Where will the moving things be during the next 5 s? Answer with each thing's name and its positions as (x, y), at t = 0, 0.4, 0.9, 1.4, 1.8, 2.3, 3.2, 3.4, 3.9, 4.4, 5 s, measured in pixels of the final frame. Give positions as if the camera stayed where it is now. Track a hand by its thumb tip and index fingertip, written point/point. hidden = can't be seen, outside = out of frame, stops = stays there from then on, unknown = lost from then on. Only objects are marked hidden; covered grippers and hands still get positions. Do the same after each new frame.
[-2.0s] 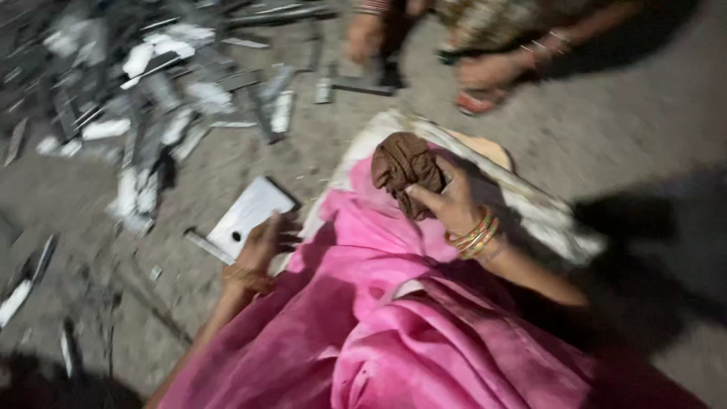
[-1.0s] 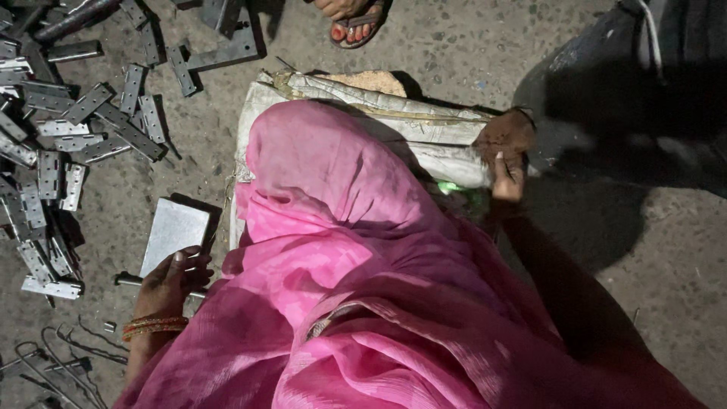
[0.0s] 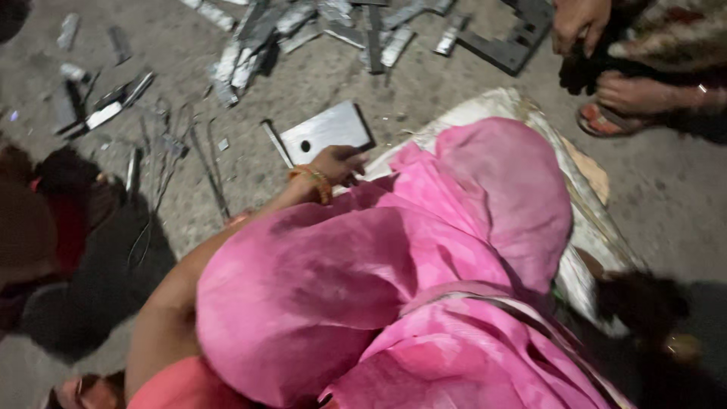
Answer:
long wire hook: (211, 170) (211, 170) (211, 170) (211, 170) (255, 143) hidden hidden (323, 51) (324, 55) (321, 112) (338, 98)
left hand: (372, 153)/(370, 162) (372, 156)/(371, 156) (285, 144)/(281, 145) (233, 205)/(228, 205) (268, 192)/(263, 188) (293, 119)/(291, 112) (339, 133)/(340, 101) (315, 103)/(316, 68) (311, 89)/(314, 64) (313, 166)/(310, 143) (332, 139)/(331, 111)
right hand: (627, 279)/(628, 267) (547, 163)/(549, 150) (400, 104)/(394, 100) (391, 106)/(389, 103) (388, 112)/(384, 109) (375, 119)/(369, 113) (383, 113)/(386, 93) (385, 114)/(386, 97) (386, 117)/(385, 101) (395, 111)/(395, 96) (397, 112)/(398, 99)

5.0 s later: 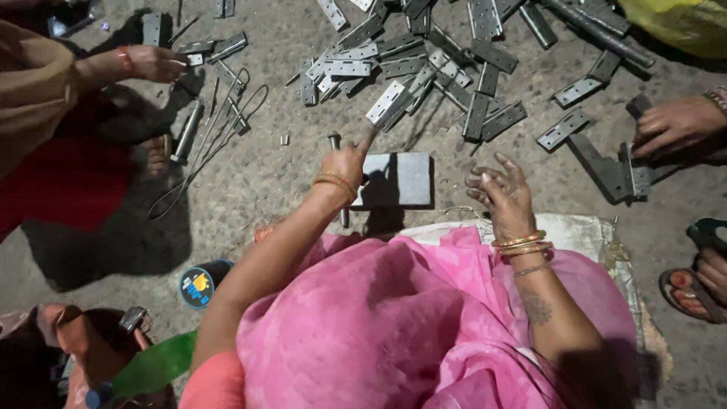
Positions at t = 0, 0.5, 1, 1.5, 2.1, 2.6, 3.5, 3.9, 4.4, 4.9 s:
long wire hook: (392, 111) (336, 151) (374, 121) (333, 87) (368, 86) (355, 126) (337, 149) (321, 91) (342, 163) (272, 162)
left hand: (356, 170)/(373, 125) (272, 197)/(301, 166) (317, 164)/(347, 135) (293, 154)/(303, 111) (347, 128)/(360, 100) (315, 181)/(329, 143) (309, 196)/(316, 161) (305, 153)/(310, 128) (299, 232)/(306, 196) (277, 226)/(261, 194)

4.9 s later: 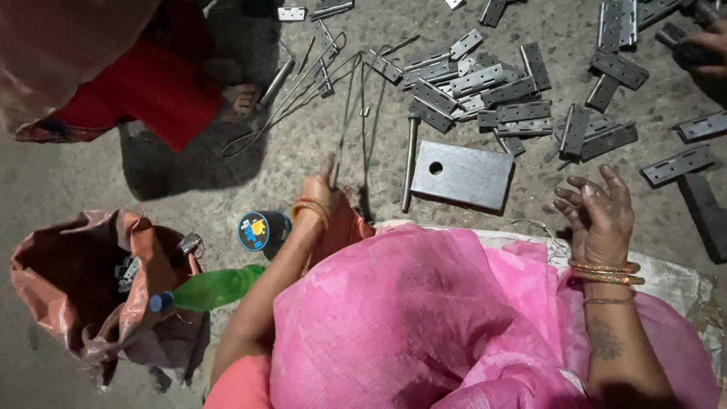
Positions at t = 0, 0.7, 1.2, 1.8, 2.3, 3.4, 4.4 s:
long wire hook: (345, 123) (402, 132) (385, 77) (382, 116) (363, 84) (343, 112) (343, 112)
long steel bolt: (410, 164) (410, 164) (410, 164) (401, 168) (379, 167) stops
steel hinge: hidden (433, 121) (433, 121) (433, 121) (433, 121) hidden (457, 178)
left hand: (333, 190)/(327, 153) (337, 209)/(352, 175) (352, 150)/(361, 119) (351, 188)/(355, 158) (335, 141)/(331, 130) (438, 118)/(449, 107) (434, 187)/(456, 163)
right hand: (588, 190)/(603, 167) (582, 189)/(596, 168) (576, 194)/(594, 171) (618, 206)/(640, 195) (591, 204)/(607, 191) (555, 207)/(567, 190) (550, 211)/(564, 193)

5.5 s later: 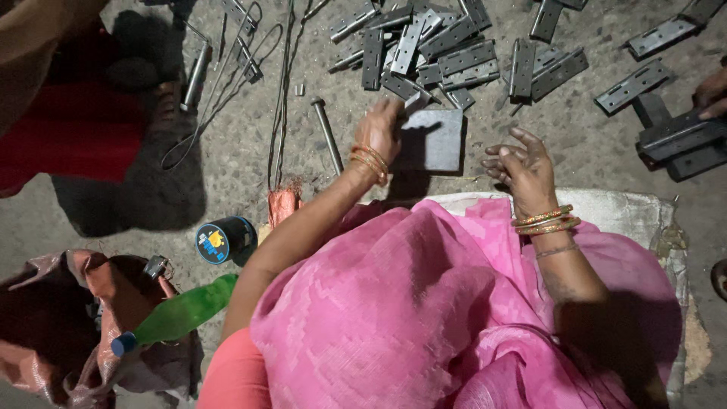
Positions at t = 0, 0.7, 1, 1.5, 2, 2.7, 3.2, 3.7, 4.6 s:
steel hinge: (409, 107) (410, 134) (485, 158) (474, 165) (507, 164) (512, 159) (515, 159) (508, 162) (503, 162)
steel hinge: (371, 59) (371, 59) (371, 59) (371, 59) (371, 59) (380, 42) (401, 34) (405, 123) (406, 110)
left hand: (396, 123)/(401, 106) (394, 144)/(400, 124) (460, 176)/(465, 141) (457, 165)/(459, 155) (373, 79)/(364, 73) (382, 54)/(370, 43) (386, 71)/(383, 51) (391, 139)/(394, 118) (393, 134)/(393, 107)
right hand: (504, 150)/(512, 131) (486, 159)/(494, 139) (473, 160)/(474, 164) (474, 164)/(468, 163) (495, 154)/(501, 142) (505, 148)/(500, 144) (508, 147)/(506, 140) (500, 151)/(499, 143) (495, 152)/(492, 146)

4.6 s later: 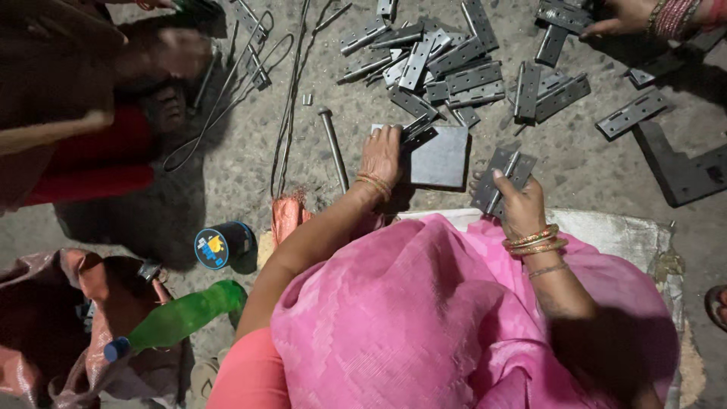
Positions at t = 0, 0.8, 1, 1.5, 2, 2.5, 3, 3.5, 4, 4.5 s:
steel hinge: (503, 183) (495, 185) (499, 183) (506, 173) (498, 178) (504, 184) (553, 182) (571, 187) (541, 183) (540, 186)
steel hinge: (413, 130) (422, 129) (479, 158) (499, 180) (484, 186) (458, 166) (463, 142) (521, 94) (464, 135) hidden
left hand: (397, 150)/(399, 124) (413, 146)/(409, 127) (460, 172)/(455, 152) (469, 190)/(469, 174) (461, 192)/(460, 188) (449, 164)/(456, 162) (466, 136)/(446, 132) (480, 110)/(472, 116) (459, 133)/(445, 133) (439, 127)/(434, 123)
right hand: (497, 174)/(494, 167) (489, 176)/(488, 169) (492, 173)/(492, 168) (484, 183)/(493, 176) (480, 191)/(486, 176) (500, 172)/(499, 169) (557, 168)/(551, 164) (585, 172)/(576, 169) (558, 164)/(544, 159) (548, 164)/(544, 161)

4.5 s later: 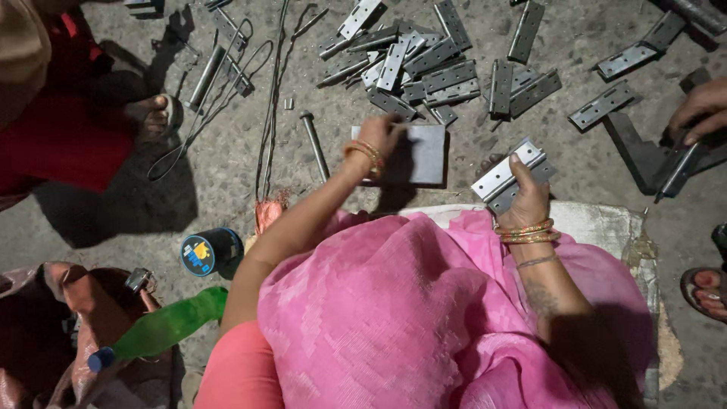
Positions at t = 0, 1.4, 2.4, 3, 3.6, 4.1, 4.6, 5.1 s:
steel hinge: (512, 176) (503, 181) (496, 180) (502, 193) outside hidden hidden hidden
steel hinge: hidden (503, 177) (496, 178) (504, 191) outside hidden hidden hidden
steel hinge: (391, 105) (342, 118) (375, 130) (368, 132) (372, 131) (376, 134) (380, 125) (390, 130)
left hand: (413, 123)/(409, 119) (341, 119)/(333, 110) (367, 154)/(362, 140) (369, 154)/(360, 141) (369, 159)/(358, 138) (370, 159)/(362, 149) (383, 139)/(377, 129) (389, 141)/(379, 128)
right hand: (518, 154)/(514, 151) (499, 165)/(491, 161) (488, 168)/(485, 159) (500, 179)/(496, 182) outside outside (472, 169)/(490, 138) (460, 167)/(465, 151)

